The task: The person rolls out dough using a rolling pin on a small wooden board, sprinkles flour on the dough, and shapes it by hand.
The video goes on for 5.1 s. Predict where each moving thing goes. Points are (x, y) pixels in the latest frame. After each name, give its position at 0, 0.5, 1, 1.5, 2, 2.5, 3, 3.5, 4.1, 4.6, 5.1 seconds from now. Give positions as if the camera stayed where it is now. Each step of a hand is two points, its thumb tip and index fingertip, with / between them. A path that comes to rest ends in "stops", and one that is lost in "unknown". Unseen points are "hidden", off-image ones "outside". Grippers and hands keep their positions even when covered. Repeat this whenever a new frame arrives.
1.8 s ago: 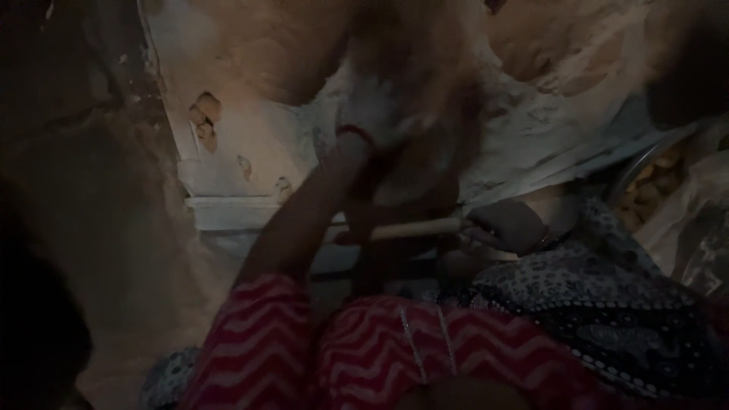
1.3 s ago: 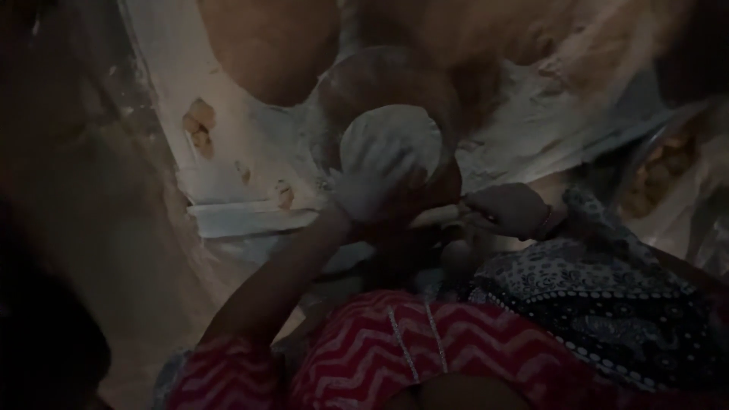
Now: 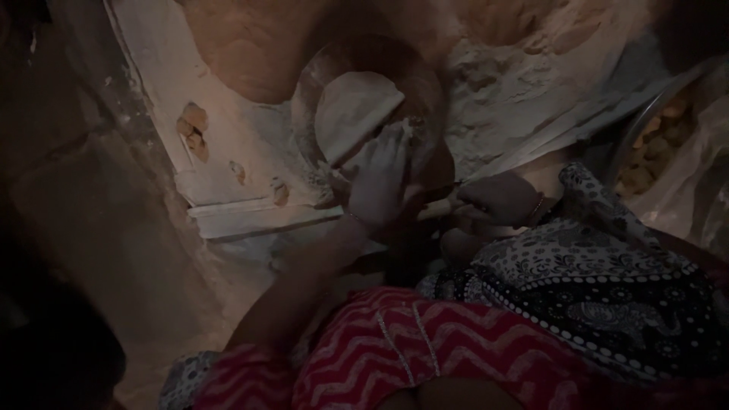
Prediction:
wooden rolling pin: (426, 212) (416, 215) (398, 220) (411, 224) (410, 207) (380, 91) (375, 81) (401, 191) (388, 107) (365, 128) (391, 184)
flat round dough sheet: (355, 114) (357, 126) (365, 108) (377, 134) (378, 145) (379, 138) (379, 138) (367, 124) (374, 152) (374, 152) (372, 127)
left hand: (418, 188)/(406, 139) (397, 132)/(397, 101) (347, 110)/(336, 97) (402, 170)/(418, 133) (401, 169)/(410, 132) (275, 62)/(238, 16) (264, 41)/outside (398, 175)/(424, 134) (293, 62)/(255, 9) (276, 104)/(232, 48) (367, 185)/(381, 142)
right hand: (463, 214)/(458, 203) (465, 214)/(464, 204) (467, 214)/(466, 203) (468, 216)/(465, 203) (468, 203)/(463, 186) (477, 41)/(480, 10) (478, 36)/outside (476, 183)/(464, 168) (498, 41)/(507, 13) (484, 76)/(479, 47) (477, 183)/(461, 163)

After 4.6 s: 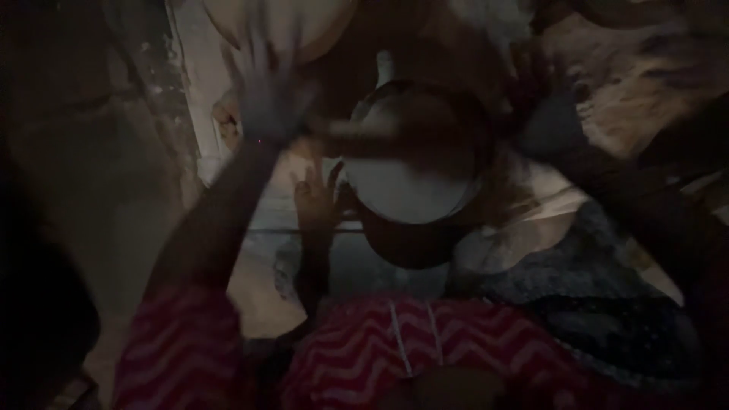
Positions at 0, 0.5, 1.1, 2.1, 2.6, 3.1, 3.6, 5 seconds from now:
wooden rolling pin: (399, 134) (411, 192) (419, 171) (428, 223) (408, 107) (421, 200) (437, 185) (434, 162)
flat round dough sheet: (410, 159) (410, 132) (418, 140) (424, 125) (417, 163) (415, 127) (437, 132) (416, 98)
left hand: (323, 95)/(298, 36) (390, 187)/(413, 149) (360, 164)/(340, 102) (463, 159)/(471, 115) (325, 52)/outside (409, 186)/(435, 155) (419, 147)/(401, 110) (418, 140)/(418, 95)
right hand: (515, 110)/(515, 84) (491, 206)/(480, 183) (505, 166)/(501, 141) (491, 218)/(486, 204) (510, 76)/(522, 58) (501, 198)/(499, 191) (509, 187)/(508, 177) (500, 183)/(506, 169)

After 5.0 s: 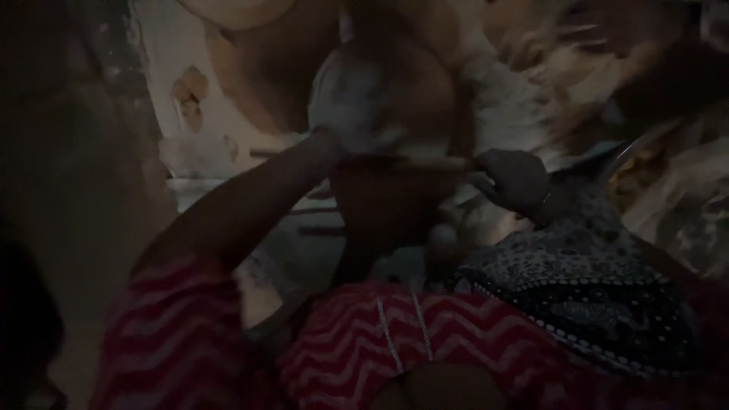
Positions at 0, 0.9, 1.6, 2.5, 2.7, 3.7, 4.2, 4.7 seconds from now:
wooden rolling pin: (408, 163) (385, 148) (388, 203) hidden hidden (381, 218) stops
flat round dough sheet: (385, 100) (380, 124) (375, 121) (411, 104) (367, 115) (227, 166) (239, 159) outside
left hand: (389, 143)/(386, 97) (311, 129)/(287, 76) (338, 106)/(328, 87) (382, 105)/(381, 83) (349, 133)/(348, 118) (261, 141)/(247, 120) (267, 132)/(254, 111) outside
right hand: (473, 181)/(478, 166) (466, 138)/(466, 114) (454, 168)/(442, 166) (370, 108)/(352, 77) (379, 101)/(368, 65) (494, 177)/(507, 139) (490, 180)/(503, 137) (489, 181)/(502, 132)

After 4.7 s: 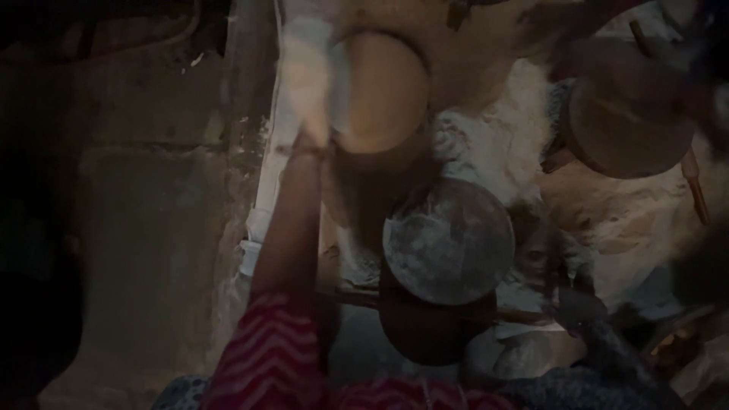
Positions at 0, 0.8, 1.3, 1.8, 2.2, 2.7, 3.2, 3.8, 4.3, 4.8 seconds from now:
flat round dough sheet: (312, 74) (361, 97) (373, 102) (386, 106) stops
small dough ball: (290, 193) (290, 193) (290, 193) (290, 193) (283, 188) (285, 209) (315, 208) hidden hidden hidden
left hand: (366, 74)/(348, 34) (341, 62)/(319, 35) (310, 242)/(307, 229) (324, 248)/(322, 228) (297, 198)/(293, 193) (294, 202)/(293, 202) (313, 188)/(320, 193) (464, 234)/(477, 218) (424, 227)/(442, 190) (423, 279)/(414, 216)
right hand: (538, 305)/(558, 262) (538, 318)/(557, 271) (540, 319)/(556, 271) (548, 321)/(558, 269) (543, 314)/(554, 265) (543, 315)/(554, 267) (584, 229)/(618, 179) (439, 262)/(443, 206) (442, 250)/(446, 192) (432, 271)/(428, 216)

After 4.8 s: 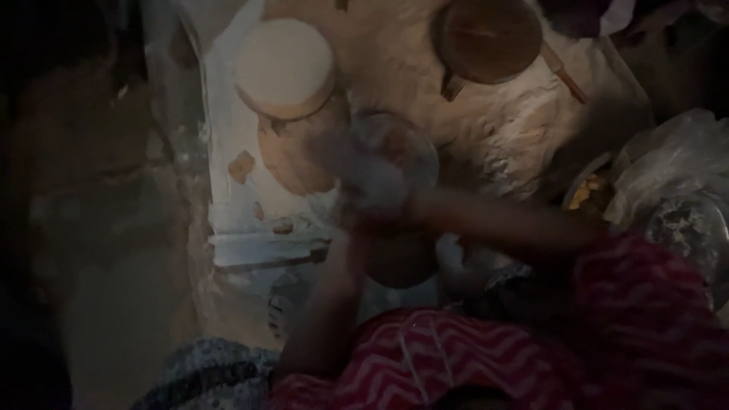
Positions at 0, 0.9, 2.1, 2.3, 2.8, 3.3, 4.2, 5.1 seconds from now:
small dough piece: (237, 171) (237, 171) (237, 171) (237, 171) (222, 167) (263, 182) (337, 151) (267, 186)
left hand: (335, 214)/(314, 160) (271, 164)/(270, 156) (229, 203)/(226, 198) (219, 172)/(205, 158) (217, 160)/(212, 154) (266, 179)/(269, 174) (343, 150)/(344, 146) (313, 179)/(309, 175)
right hand: (340, 204)/(322, 155) (352, 179)/(338, 154) (349, 176)/(348, 140) (351, 174)/(352, 140) (353, 165)/(355, 140) (342, 145)/(346, 126) (354, 149)/(349, 132) (415, 157)/(413, 151)

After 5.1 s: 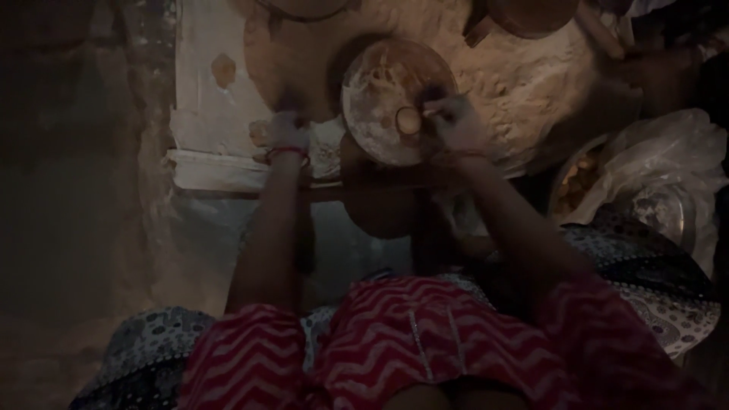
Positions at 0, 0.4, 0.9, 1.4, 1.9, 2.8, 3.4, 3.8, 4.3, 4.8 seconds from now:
wooden rolling pin: (382, 190) (382, 190) (382, 190) (382, 190) (382, 190) (401, 181) (421, 183) (427, 105) (415, 105) (409, 94)
small dough ball: (408, 120) (407, 122) (422, 107) (418, 112) (415, 117) stops
left hand: (307, 123)/(302, 117) (293, 125)/(292, 116) (436, 151)/(436, 111) (413, 97)/(418, 77) (327, 128)/(303, 104) (332, 119)/(332, 107) (435, 147)/(433, 95) (339, 110)/(333, 50) (348, 78)/(336, 20) (331, 46)/outside
right hand: (434, 115)/(433, 108) (409, 149)/(407, 126) (493, 64)/(483, 50) (504, 144)/(495, 137) (462, 185)/(455, 166) (458, 185)/(453, 172) (463, 192)/(461, 178) (472, 116)/(474, 71) unknown

